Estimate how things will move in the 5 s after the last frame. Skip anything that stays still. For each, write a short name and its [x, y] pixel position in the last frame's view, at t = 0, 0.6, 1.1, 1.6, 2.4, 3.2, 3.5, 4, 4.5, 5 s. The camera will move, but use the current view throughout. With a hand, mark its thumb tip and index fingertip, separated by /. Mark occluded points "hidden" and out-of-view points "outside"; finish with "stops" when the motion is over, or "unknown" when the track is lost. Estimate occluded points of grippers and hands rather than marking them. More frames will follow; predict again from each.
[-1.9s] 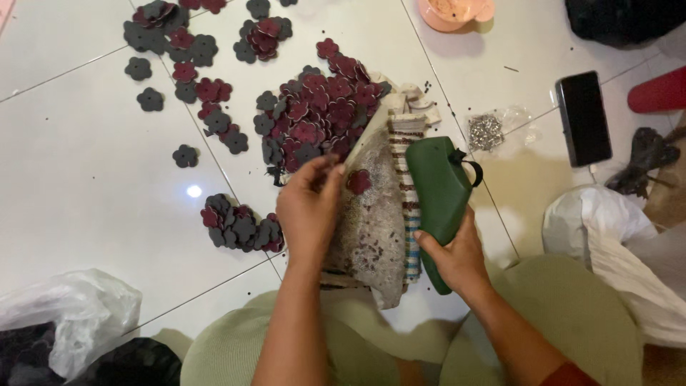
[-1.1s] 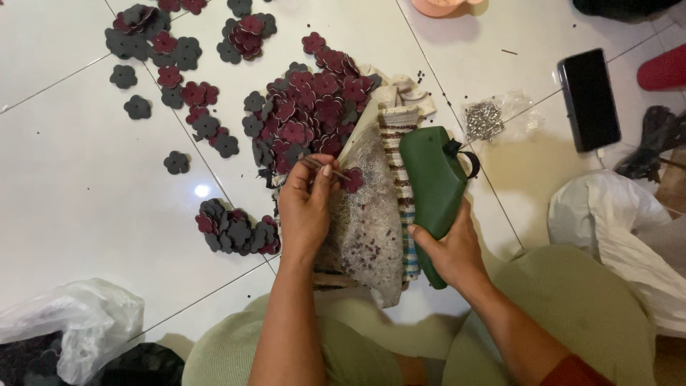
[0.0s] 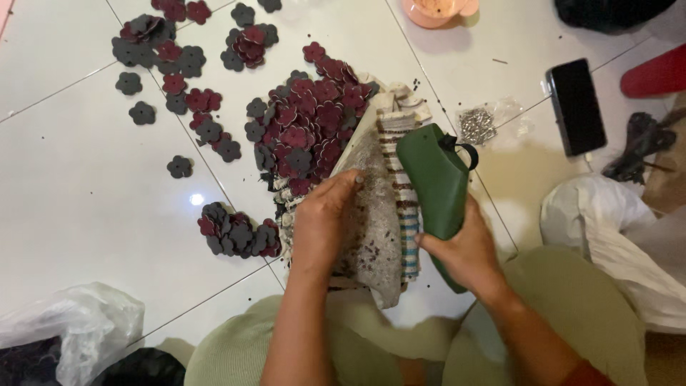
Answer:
green shoe last: [439, 191] [402, 200] [591, 295] [599, 276] [407, 206] [437, 191] [439, 190] [435, 186] stops
metal nail punch: hidden hidden hidden hidden hidden [344, 172] [327, 159] [87, 238] [103, 227] [132, 203]
left hand: [348, 193]/[357, 173] [354, 192]/[358, 175] [355, 184]/[362, 167] [358, 182]/[361, 165] [311, 162]/[317, 159] [343, 179]/[338, 174] [321, 164]/[320, 162] [77, 237]/[79, 228] [93, 232]/[94, 222] [122, 207]/[121, 196]
right hand: [419, 238]/[456, 188] [406, 266]/[436, 194] [440, 257]/[489, 160] [445, 281]/[507, 186] [414, 262]/[442, 197] [422, 234]/[455, 187] [425, 236]/[465, 213] [360, 183]/[364, 160] [277, 208]/[269, 183] [265, 245]/[257, 226]

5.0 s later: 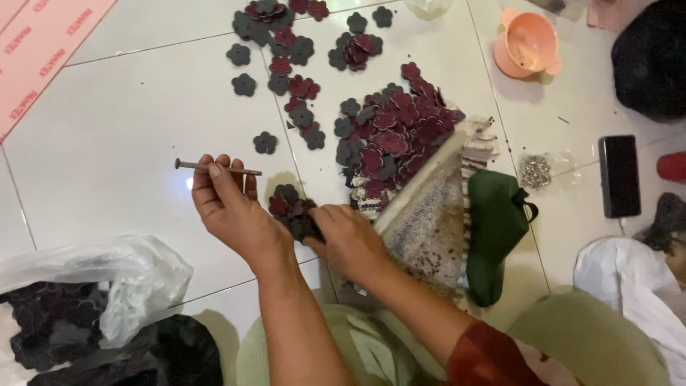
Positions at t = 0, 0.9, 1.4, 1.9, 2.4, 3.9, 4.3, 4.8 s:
green shoe last: [494, 227] [494, 227] [474, 224] [469, 225] [471, 225] [502, 219] [470, 218] [477, 209]
metal nail punch: [219, 168] [385, 181] [389, 193] [391, 195] [401, 197] hidden hidden hidden
left hand: [211, 170]/[209, 160] [388, 183]/[384, 175] [392, 195]/[391, 191] [393, 199]/[393, 192] [404, 203]/[406, 196] [432, 206]/[437, 194] [428, 206]/[427, 200] [428, 207]/[432, 194]
right hand: [316, 240]/[315, 220] [441, 223]/[445, 207] [473, 237]/[509, 223] [469, 238]/[503, 227] [470, 238]/[507, 226] [487, 279]/[537, 217] [470, 275]/[516, 216] [472, 272]/[521, 215]

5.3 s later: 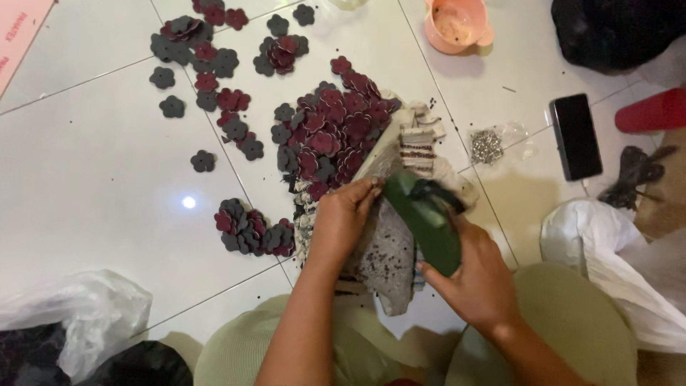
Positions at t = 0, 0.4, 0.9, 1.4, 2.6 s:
green shoe last: [424, 222] [420, 225] [443, 220] [444, 215] [436, 217]
metal nail punch: hidden hidden [365, 179] [273, 211] [329, 180]
left hand: [375, 192]/[376, 180] [337, 176]/[338, 169] [366, 187]/[362, 174] [286, 235]/[270, 225] [351, 191]/[335, 190]
right hand: [422, 267]/[457, 207] [418, 269]/[454, 220] [425, 244]/[461, 210] [423, 241]/[459, 210] [417, 244]/[458, 211]

